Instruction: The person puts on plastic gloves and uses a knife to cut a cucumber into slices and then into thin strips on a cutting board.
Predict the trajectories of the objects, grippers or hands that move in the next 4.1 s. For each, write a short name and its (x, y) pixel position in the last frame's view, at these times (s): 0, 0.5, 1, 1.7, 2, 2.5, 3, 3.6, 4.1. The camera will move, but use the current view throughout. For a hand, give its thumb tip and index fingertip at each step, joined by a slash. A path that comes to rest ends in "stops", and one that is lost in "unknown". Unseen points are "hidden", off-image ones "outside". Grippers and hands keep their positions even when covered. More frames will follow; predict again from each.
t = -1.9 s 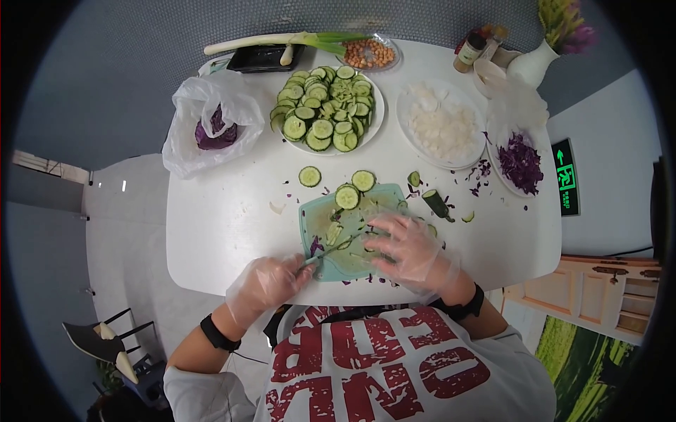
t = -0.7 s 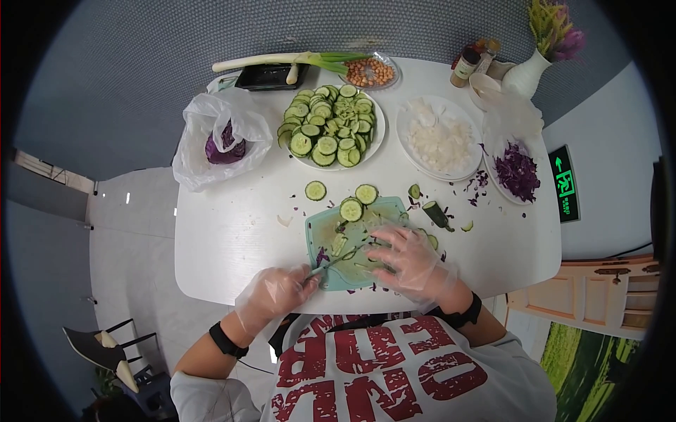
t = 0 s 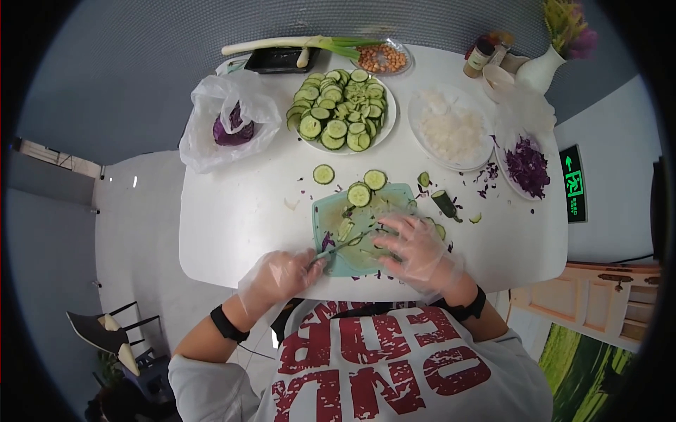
right hand: (383, 261)/(376, 241) (393, 252)/(386, 237) (383, 263)/(374, 252) (377, 264)/(366, 255) (377, 264)/(365, 257) (374, 264)/(363, 255) (373, 264)/(362, 251) (375, 261)/(362, 251) (381, 263)/(370, 255)

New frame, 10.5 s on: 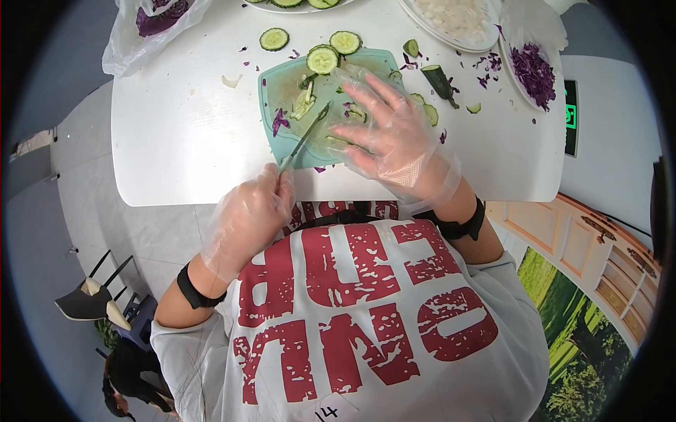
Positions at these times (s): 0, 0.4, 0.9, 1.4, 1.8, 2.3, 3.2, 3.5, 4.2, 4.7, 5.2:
knife with teal handle: (298, 147) (298, 146) (301, 137) (262, 123) (279, 124) (269, 119) (279, 135) (282, 134) (277, 141) (273, 130) outside
bunch of thin cucumber strips: (303, 103) (303, 103) (303, 103) (303, 103) (303, 103) (303, 101) (308, 105) (310, 104) (314, 106) (318, 93) outside
left hand: (281, 179)/(273, 186) (284, 177)/(274, 187) (289, 168)/(275, 180) (252, 153)/(251, 172) (263, 155)/(260, 171) (251, 144)/(247, 162) (264, 160)/(270, 185) (264, 159)/(266, 188) (255, 159)/(248, 190) (243, 140)/(238, 186) outside/(257, 18)

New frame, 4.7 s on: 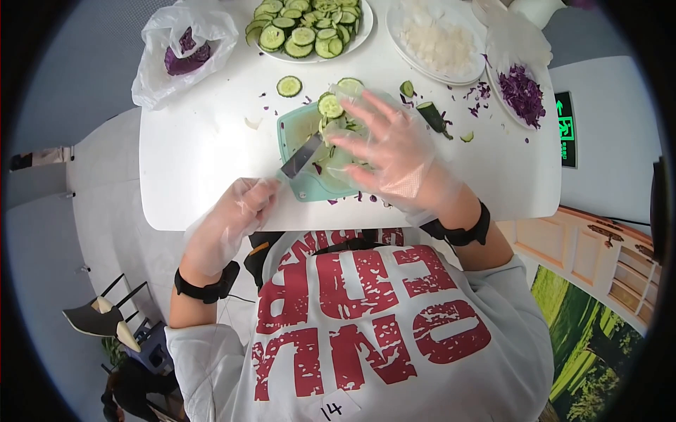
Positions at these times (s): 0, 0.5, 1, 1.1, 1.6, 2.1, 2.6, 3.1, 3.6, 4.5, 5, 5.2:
knife with teal handle: (293, 167) (283, 37) (283, 30) (274, 33) (275, 171) (284, 172) (300, 157) (314, 155) (316, 153) (309, 144) (297, 145) (294, 145)
bunch of thin cucumber strips: (328, 135) (329, 20) stops
left hand: (269, 174)/(263, 213) (276, 50)/(275, 70) (268, 44)/(263, 74) (262, 50)/(255, 86) (256, 186)/(252, 218) (272, 183)/(263, 216) (289, 169)/(278, 198) (307, 164)/(296, 194) (311, 159)/(297, 190) (300, 154)/(292, 187) (290, 163)/(283, 195) (287, 163)/(280, 197)
right hand: (352, 164)/(335, 137) (361, 60)/(343, 19) (343, 28)/outside (348, 38)/(343, 6) (385, 156)/(365, 119) (390, 155)/(372, 120) (387, 155)/(369, 120) (383, 155)/(365, 125) (391, 154)/(368, 132) (387, 127)/(372, 109) (368, 130)/(365, 129) (363, 134)/(363, 133)

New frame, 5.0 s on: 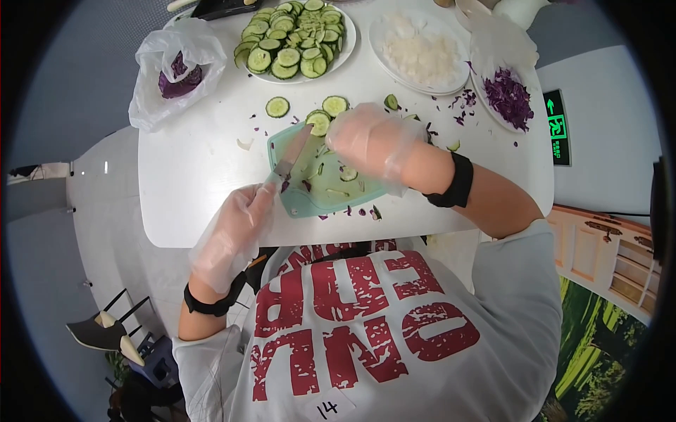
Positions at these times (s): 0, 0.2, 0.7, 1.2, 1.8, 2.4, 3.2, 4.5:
knife with teal handle: (284, 166) (281, 166) (256, 145) (248, 151) (274, 154) (278, 162) (246, 177) (260, 182)
left hand: (278, 184)/(274, 214) (275, 184)/(271, 216) (250, 165)/(255, 198) (245, 174)/(254, 199) (267, 184)/(277, 193) (269, 181)/(285, 195) (247, 201)/(253, 217) (255, 203)/(257, 225)
right hand: (354, 146)/(351, 145) (350, 150)/(350, 149) (329, 41)/(332, 46) (347, 67)/(347, 54) (339, 152)/(352, 134) (343, 140)/(350, 135) (336, 41)/(333, 23) (394, 158)/(400, 145)

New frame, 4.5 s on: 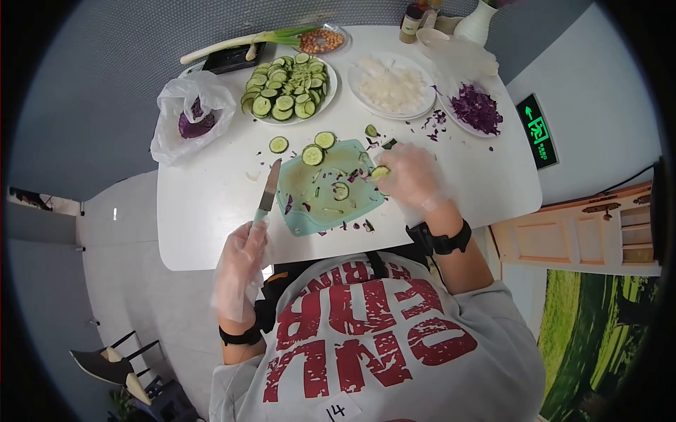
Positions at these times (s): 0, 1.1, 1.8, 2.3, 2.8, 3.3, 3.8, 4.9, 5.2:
knife with teal handle: (266, 202) (259, 224) (289, 224) (293, 223) (294, 223) (295, 223) (297, 221) stops
small stack of cucumber slices: (380, 173) (316, 209) stops
left hand: (262, 218)/(264, 240) (255, 240)/(259, 259) (281, 246)/(285, 261) (285, 243)/(281, 257) stops
right hand: (378, 176)/(381, 164) (325, 220)/(323, 210) (320, 215)/(324, 199) (320, 213)/(324, 195) (330, 229)/(322, 218) (329, 231)/(321, 219) (328, 231)/(325, 225) (331, 233)/(321, 218) (330, 233)/(321, 219)

